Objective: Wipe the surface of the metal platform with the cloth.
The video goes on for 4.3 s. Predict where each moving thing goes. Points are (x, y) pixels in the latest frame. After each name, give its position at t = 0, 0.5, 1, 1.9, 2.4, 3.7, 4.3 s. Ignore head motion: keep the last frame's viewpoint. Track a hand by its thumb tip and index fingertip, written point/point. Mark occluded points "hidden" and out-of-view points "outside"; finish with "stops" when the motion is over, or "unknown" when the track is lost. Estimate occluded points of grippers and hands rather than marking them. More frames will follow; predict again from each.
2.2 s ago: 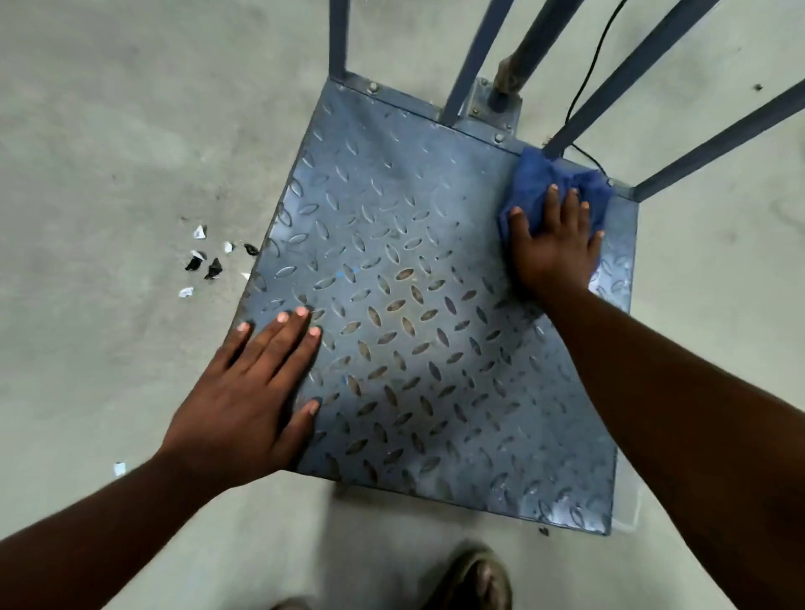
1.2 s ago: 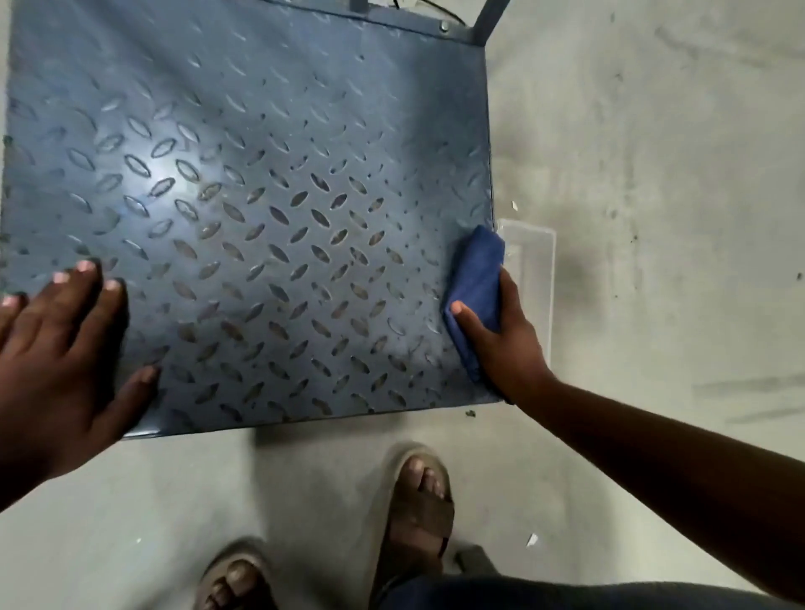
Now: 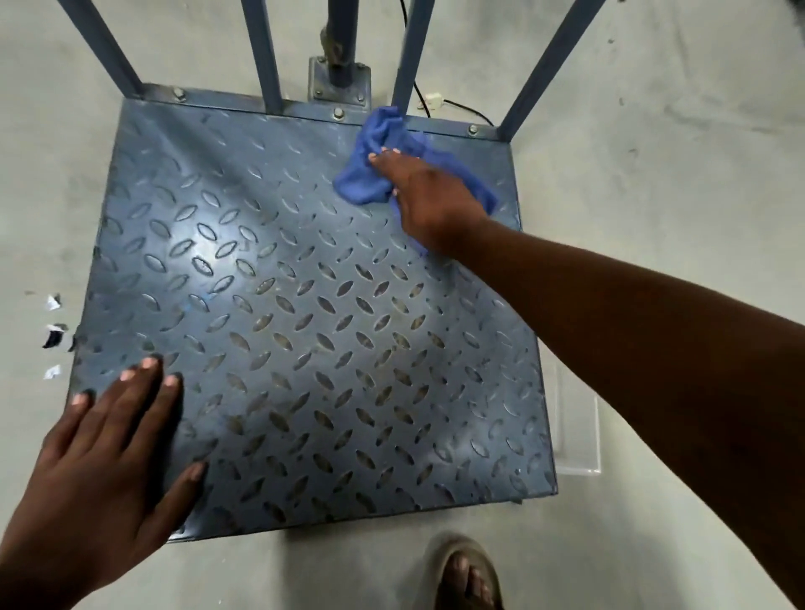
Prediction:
blue cloth: (402, 163) (460, 125) (514, 89) (518, 351) (527, 412) (484, 382) (487, 393)
left hand: (202, 462)/(171, 380) (199, 465)/(168, 377) (202, 459)/(170, 381) (202, 458)/(168, 381) (199, 462)/(160, 374) (125, 525)/(183, 381) (144, 495)/(164, 361)

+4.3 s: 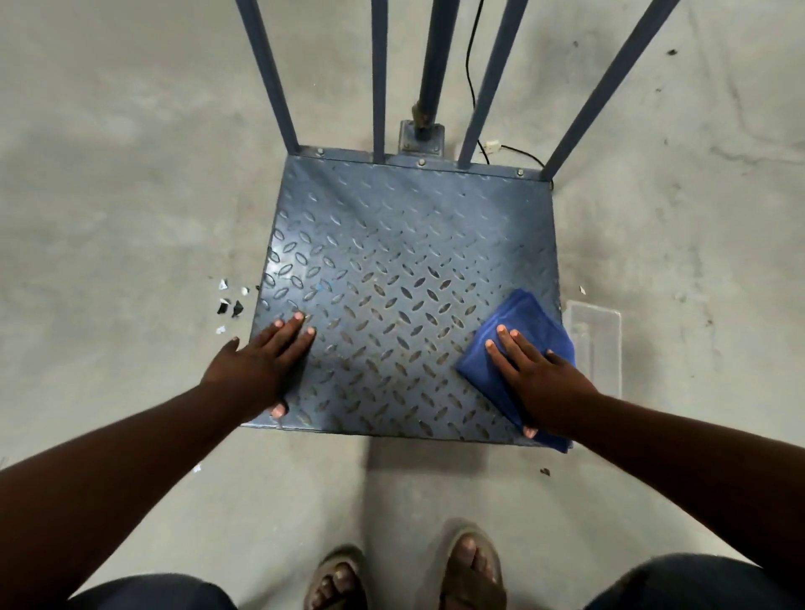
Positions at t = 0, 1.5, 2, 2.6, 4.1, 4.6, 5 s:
blue cloth: (518, 362) (476, 378) (348, 386) (347, 391) (310, 274) (298, 237) (294, 200)
left hand: (292, 397)/(312, 315) (288, 401)/(309, 316) (285, 399)/(306, 324) (291, 403)/(304, 324) (291, 404)/(302, 334) (304, 372)/(300, 327) (305, 372)/(300, 325)
right hand: (509, 417)/(490, 334) (505, 429)/(438, 392) (346, 439)/(318, 436) (341, 439)/(312, 433) (273, 298)/(266, 271) (253, 275)/(263, 275) (265, 216)/(265, 194)

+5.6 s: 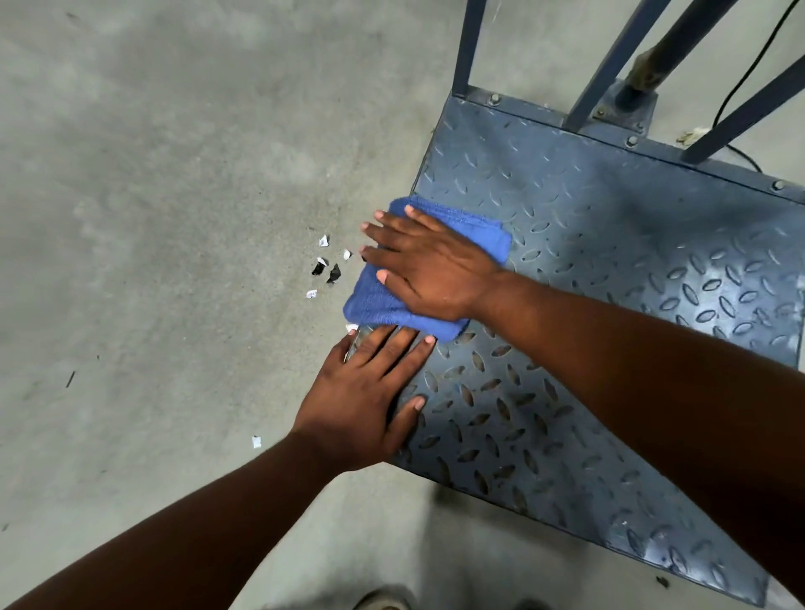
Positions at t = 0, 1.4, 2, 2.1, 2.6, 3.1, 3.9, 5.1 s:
blue cloth: (425, 264) (482, 180) (658, 231) (597, 217) (588, 200) (621, 263) (599, 247) (506, 217)
right hand: (383, 272)/(362, 242) (448, 186)/(467, 145) (619, 213)/(673, 188) (556, 202)/(605, 169) (551, 190)/(593, 153) (585, 250)/(630, 215) (560, 229)/(601, 194) (453, 217)/(486, 168)

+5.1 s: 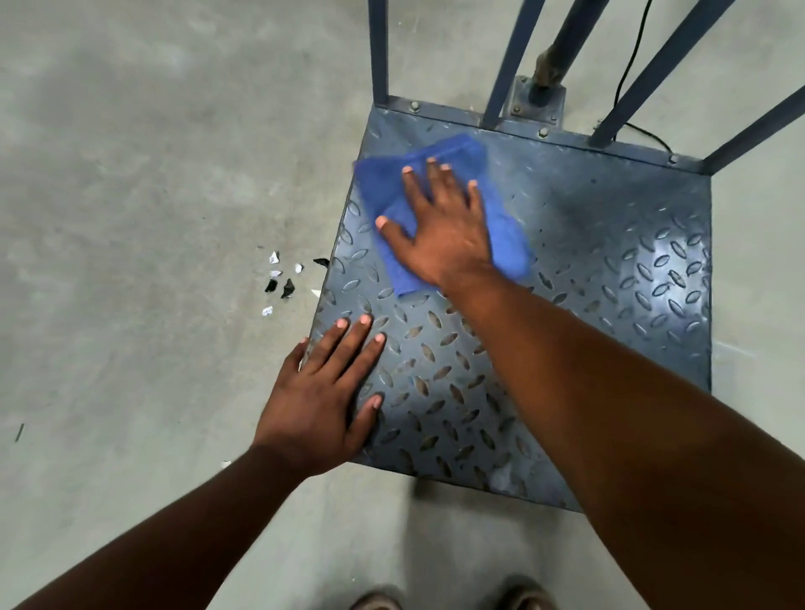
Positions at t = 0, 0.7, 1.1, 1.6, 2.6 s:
blue cloth: (438, 214) (422, 282) (462, 230) (403, 219) (448, 142)
left hand: (375, 393)/(372, 330) (374, 392)/(370, 337) (374, 391)/(371, 330) (376, 389)/(360, 323) (338, 354)/(319, 352)
right hand: (388, 219)/(414, 171) (381, 296)/(396, 244) (409, 229)/(443, 187) (369, 224)/(364, 186) (406, 127)/(429, 97)

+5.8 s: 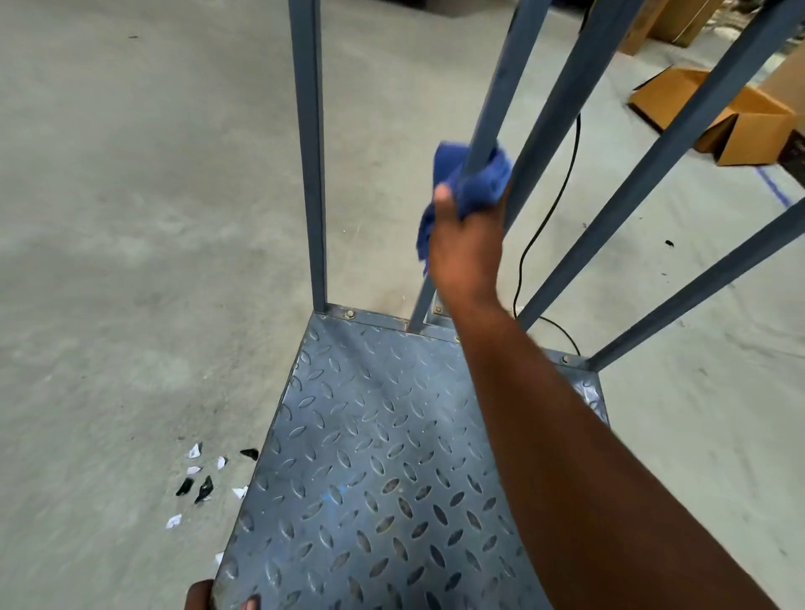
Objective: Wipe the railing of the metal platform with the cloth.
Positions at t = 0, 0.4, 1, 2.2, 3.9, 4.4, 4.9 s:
blue cloth: hidden hidden hidden (590, 438) (569, 377) outside (604, 376)

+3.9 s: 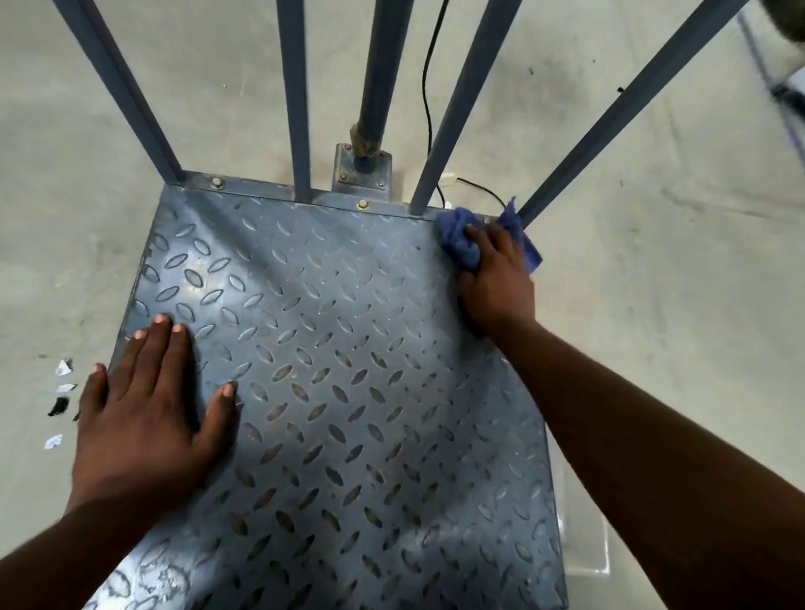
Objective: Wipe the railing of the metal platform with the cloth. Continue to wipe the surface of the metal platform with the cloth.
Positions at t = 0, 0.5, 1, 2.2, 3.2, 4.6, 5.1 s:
blue cloth: (485, 239) outside (524, 234) (508, 348) (409, 404) hidden (480, 485)
right hand: (462, 261)/(467, 225) outside (510, 251)/(517, 236) (440, 409)/(469, 333) (430, 423)/(404, 384) unknown

